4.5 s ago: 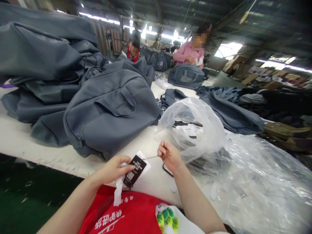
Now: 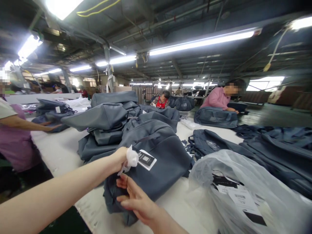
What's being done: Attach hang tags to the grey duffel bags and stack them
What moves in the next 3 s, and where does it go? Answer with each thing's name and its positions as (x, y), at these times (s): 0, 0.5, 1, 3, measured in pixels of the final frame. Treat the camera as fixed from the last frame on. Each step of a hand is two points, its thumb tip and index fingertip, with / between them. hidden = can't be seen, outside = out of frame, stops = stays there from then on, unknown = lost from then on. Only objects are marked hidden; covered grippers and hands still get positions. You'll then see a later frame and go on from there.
grey duffel bag: (149, 166) (146, 171) (142, 169) (142, 106)
black and white hang tag: (146, 159) (141, 166) (144, 172) hidden
crumpled white tissue paper: (132, 157) (131, 177) (112, 161) outside
left hand: (137, 149)/(135, 157) (130, 155)/(133, 158) (123, 142)/(116, 146) (156, 223)/(156, 212)
right hand: (122, 207)/(122, 175) (147, 164)/(144, 160) (148, 171)/(150, 171) outside

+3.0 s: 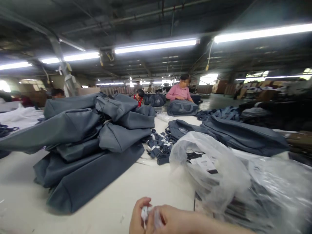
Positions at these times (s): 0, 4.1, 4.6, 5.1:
crumpled white tissue paper: (152, 216) (193, 128) (183, 131) (192, 63)
grey duffel bag: (185, 130) (188, 114) (186, 121) (175, 75)
right hand: outside/(150, 228) (192, 125)/(196, 129) (187, 130)/(186, 131) (186, 68)/(190, 70)

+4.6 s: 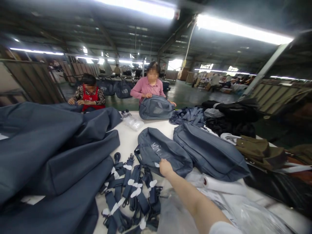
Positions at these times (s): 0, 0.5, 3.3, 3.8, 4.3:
crumpled white tissue paper: (157, 165) (201, 103) hidden hidden hidden
grey duffel bag: (162, 152) (157, 173) outside hidden hidden
right hand: (162, 165)/(161, 164) (177, 119)/(187, 121) outside unknown

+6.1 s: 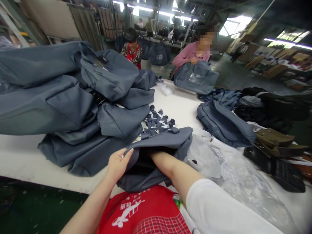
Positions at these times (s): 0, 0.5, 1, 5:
crumpled white tissue paper: (123, 156) (111, 136) (101, 156) hidden
grey duffel bag: (154, 159) (145, 155) (145, 152) hidden
left hand: (132, 148)/(131, 154) (118, 133)/(118, 139) (94, 150)/(98, 145) unknown

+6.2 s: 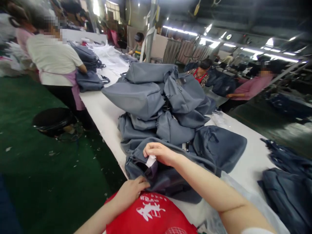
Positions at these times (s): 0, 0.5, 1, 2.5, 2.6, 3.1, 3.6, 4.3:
crumpled white tissue paper: (126, 180) (113, 182) (123, 165) (120, 161) (122, 163) (127, 168) (123, 167) (151, 150)
grey duffel bag: (168, 172) (165, 172) (168, 170) (167, 166) (166, 166) (166, 168) (164, 169) (173, 175)
folded grey shoulder strap: (152, 169) (133, 167) (138, 168) (132, 164) (133, 163) (138, 164) (144, 165) hidden
left hand: (139, 189)/(149, 187) (120, 177)/(124, 174) (131, 164)/(131, 164) (129, 159)/(127, 163) (129, 161)/(128, 163) (129, 165)/(130, 167) (129, 165)/(127, 167) (159, 148)/(155, 146)
right hand: (148, 153)/(150, 156) (142, 172)/(138, 169) (147, 173)/(141, 169) (134, 164)/(136, 166) (133, 163)/(136, 164) (134, 164)/(135, 165) (152, 155)/(155, 152) (167, 186)/(166, 183)

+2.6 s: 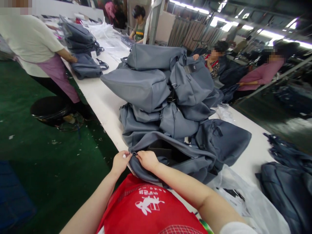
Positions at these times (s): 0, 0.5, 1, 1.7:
crumpled white tissue paper: (124, 156) (130, 160) (126, 160) (156, 144)
grey duffel bag: (171, 160) (170, 162) (168, 163) (179, 170)
folded grey shoulder strap: (136, 156) (141, 157) (147, 159) hidden
left hand: (132, 154)/(131, 156) (132, 158)/(133, 160) (132, 158)/(130, 159) (164, 143)/(160, 140)
right hand: (137, 156)/(139, 157) (137, 157)/(138, 158) (156, 149)/(158, 146) (172, 181)/(170, 177)

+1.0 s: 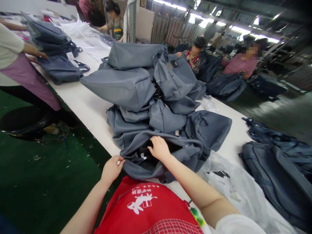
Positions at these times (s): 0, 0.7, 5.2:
crumpled white tissue paper: (118, 162) (146, 142) (173, 158)
grey duffel bag: (160, 158) (170, 163) (189, 166)
left hand: (124, 160)/(123, 161) (154, 139)/(150, 137) (180, 158)/(179, 154)
right hand: (147, 147)/(150, 143) (165, 174)/(163, 171) (210, 157)/(210, 150)

